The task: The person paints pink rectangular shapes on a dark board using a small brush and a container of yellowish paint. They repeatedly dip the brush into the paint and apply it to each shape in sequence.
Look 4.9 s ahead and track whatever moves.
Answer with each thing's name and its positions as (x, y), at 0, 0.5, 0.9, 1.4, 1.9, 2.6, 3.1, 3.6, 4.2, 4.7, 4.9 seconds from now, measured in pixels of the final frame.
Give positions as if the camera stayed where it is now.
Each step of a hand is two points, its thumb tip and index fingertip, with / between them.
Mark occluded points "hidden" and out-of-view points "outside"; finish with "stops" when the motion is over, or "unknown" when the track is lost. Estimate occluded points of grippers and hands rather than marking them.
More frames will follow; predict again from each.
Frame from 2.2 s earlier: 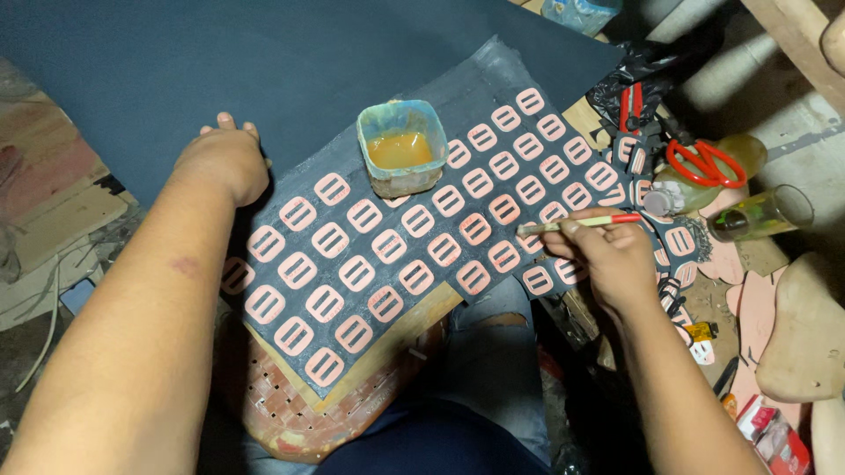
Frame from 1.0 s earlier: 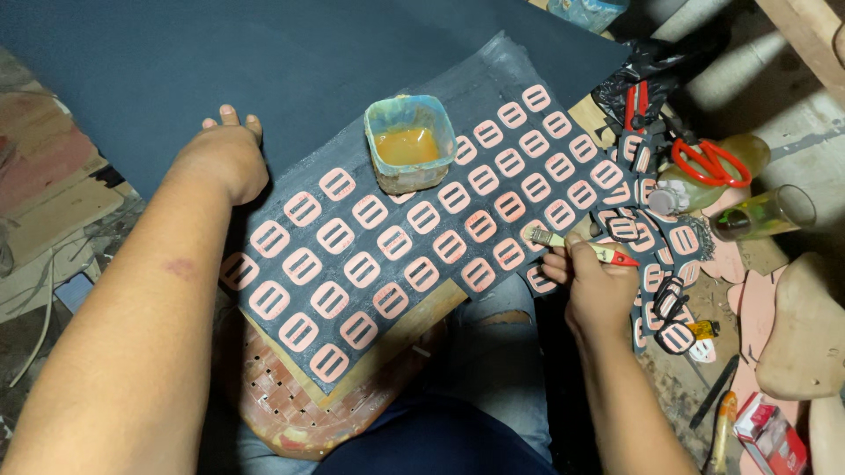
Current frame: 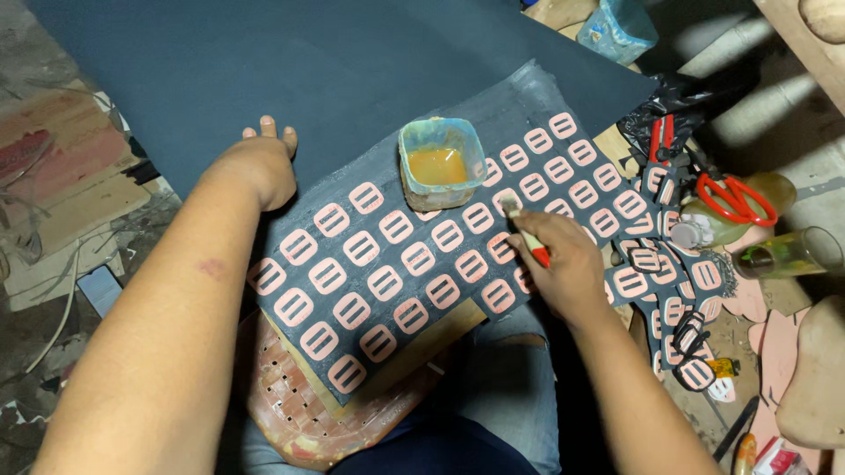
small paintbrush with red-tipped handle: (526, 234) (541, 127) (484, 121) (553, 167) (528, 144) (552, 172) (548, 183) (542, 190) (530, 181) (545, 179) (551, 179)
right hand: (512, 240)/(518, 221) (529, 136)/(535, 128) (470, 128)/(478, 119) (539, 164)/(543, 166) (509, 143)/(529, 146) (539, 171)/(550, 174) (539, 193)/(535, 186) (537, 204)/(535, 197) (524, 193)/(522, 183) (527, 186)/(532, 185) (535, 179)/(540, 177)

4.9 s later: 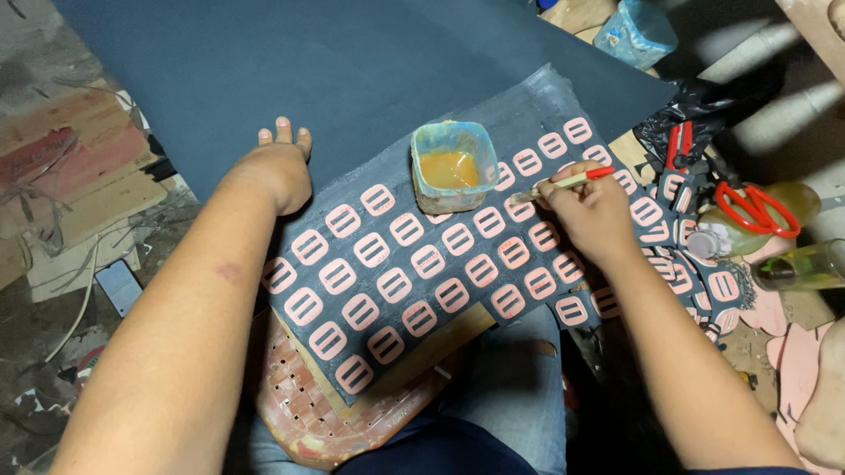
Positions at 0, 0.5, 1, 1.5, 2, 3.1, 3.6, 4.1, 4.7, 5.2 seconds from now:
small paintbrush with red-tipped handle: (561, 185) (549, 225) (523, 168) (547, 172) (578, 195) (544, 209) (578, 210) (541, 211) (577, 210) (563, 196)
right hand: (546, 184)/(550, 182) (535, 238)/(538, 223) (511, 173)/(526, 170) (531, 169)/(542, 169) (565, 194)/(566, 200) (534, 220)/(531, 203) (566, 216)/(566, 208) (536, 225)/(532, 210) (568, 215)/(566, 204) (552, 203)/(549, 193)

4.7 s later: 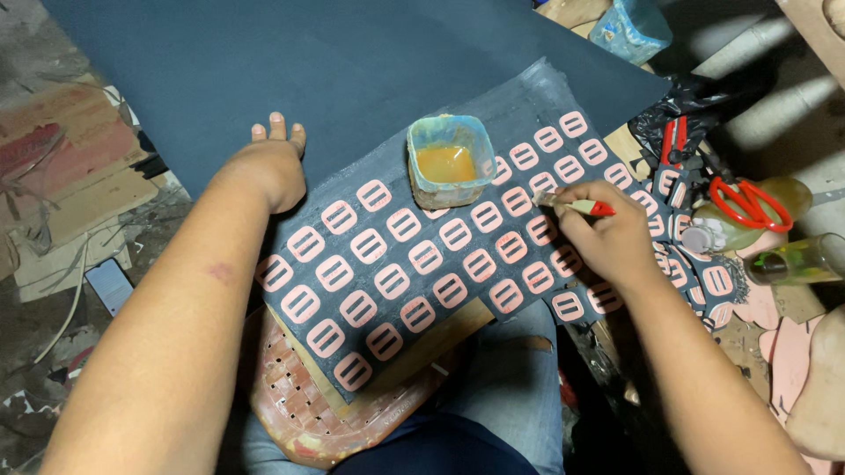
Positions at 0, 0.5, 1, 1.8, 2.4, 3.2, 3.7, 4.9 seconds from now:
small paintbrush with red-tipped handle: (573, 205) (559, 191) (559, 186) (554, 219) (565, 204) (554, 178) (537, 193) (564, 158)
square blue plastic tub of yellowish paint: (450, 161) (450, 161) (450, 161) (450, 161) (450, 161) (450, 161) (450, 161) (424, 104)
left hand: (270, 179)/(300, 123) (270, 176)/(298, 122) (270, 179)/(299, 122) (269, 181)/(297, 122) (271, 179)/(300, 121) (274, 179)/(300, 119) (270, 183)/(301, 120) (427, 159)/(378, 51)
right hand: (564, 210)/(563, 199) (548, 198)/(546, 188) (550, 192)/(549, 185) (538, 208)/(548, 225) (548, 196)/(554, 200) (546, 169)/(550, 174) (530, 186)/(537, 190) (566, 156)/(561, 146)

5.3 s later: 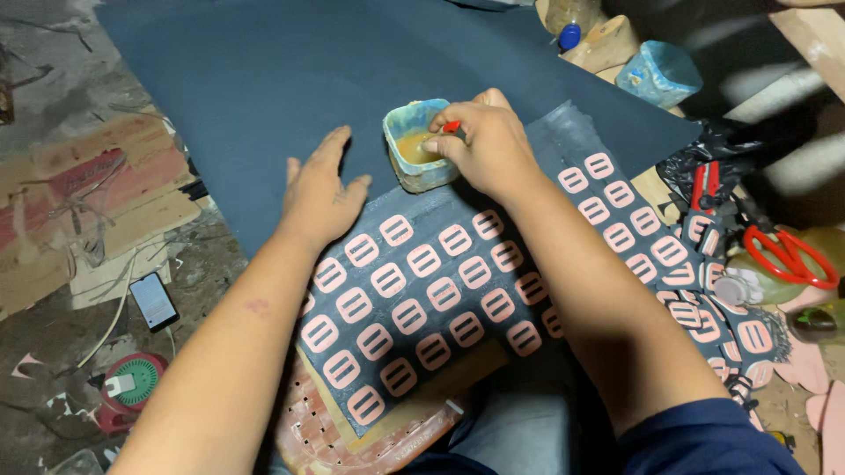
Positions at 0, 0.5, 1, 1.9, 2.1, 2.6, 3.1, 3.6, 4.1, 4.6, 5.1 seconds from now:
small paintbrush with red-tipped handle: (441, 135) (592, 246) (547, 215) (577, 254) (569, 272) (566, 265) (552, 273) (534, 271) (574, 246) (563, 233) (514, 250)
left hand: (378, 171)/(350, 107) (330, 171)/(314, 137) (329, 170)/(320, 127) (322, 162)/(316, 134) stops
right hand: (412, 136)/(421, 117) (592, 230)/(598, 232) (533, 218)/(541, 210) (560, 247)/(571, 254) (556, 259)/(567, 277) (552, 263)/(555, 259) (538, 264)/(540, 267) (520, 267)/(529, 266) (566, 241)/(569, 241) (550, 224)/(557, 235) (490, 251)/(515, 253)

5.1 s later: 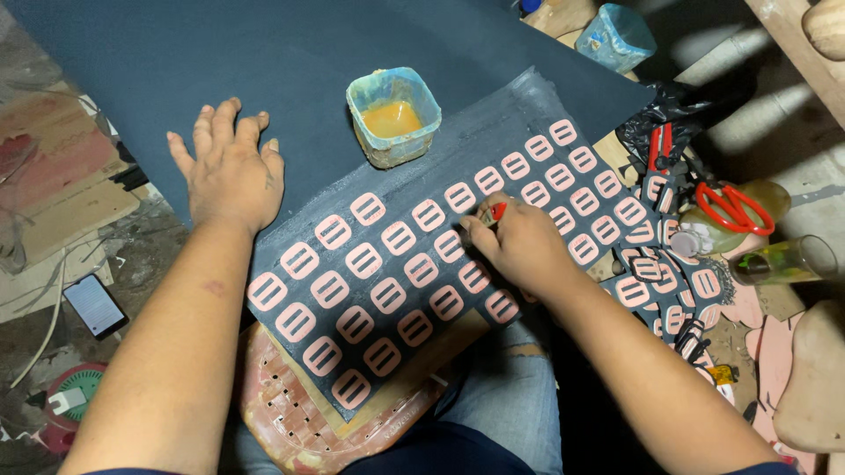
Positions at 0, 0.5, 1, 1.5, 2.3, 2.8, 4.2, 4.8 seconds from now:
small paintbrush with red-tipped handle: (486, 218) (524, 202) (529, 235) (499, 221) (462, 249) (490, 252) (515, 216) (490, 253)
right hand: (462, 220)/(486, 221) (516, 205)/(515, 200) (514, 228)/(515, 240) (482, 222)/(484, 225) (455, 267)/(451, 257) (474, 258)/(478, 246) (501, 214)/(501, 221) (475, 246)/(484, 250)

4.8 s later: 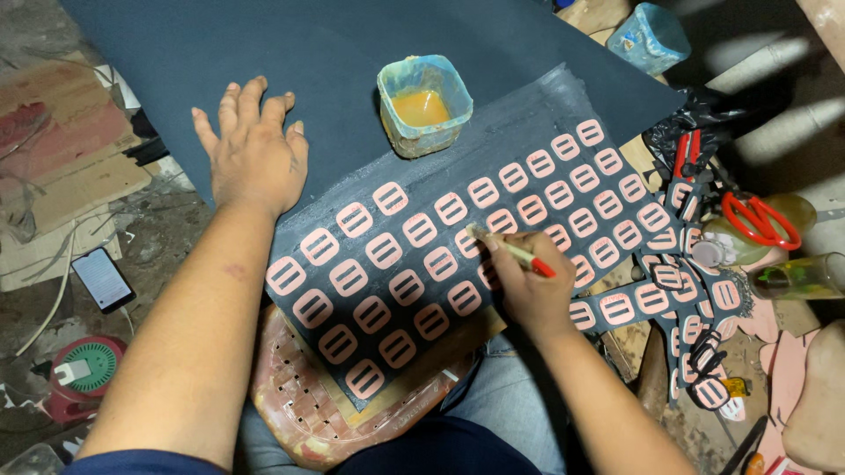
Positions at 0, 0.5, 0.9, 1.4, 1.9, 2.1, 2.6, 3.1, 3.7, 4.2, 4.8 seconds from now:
small paintbrush with red-tipped handle: (511, 251) (507, 245) (518, 248) (512, 256) (522, 254) (527, 247) (500, 244) (522, 252) (520, 224) (489, 207) (512, 236)
right hand: (496, 242)/(505, 247) (489, 240)/(497, 243) (500, 241)/(511, 248) (492, 248)/(505, 255) (503, 250)/(514, 246) (507, 250)/(518, 242) (487, 253)/(494, 246) (501, 259)/(508, 251) (502, 230)/(509, 223) (474, 218)/(479, 204) (494, 245)/(499, 229)

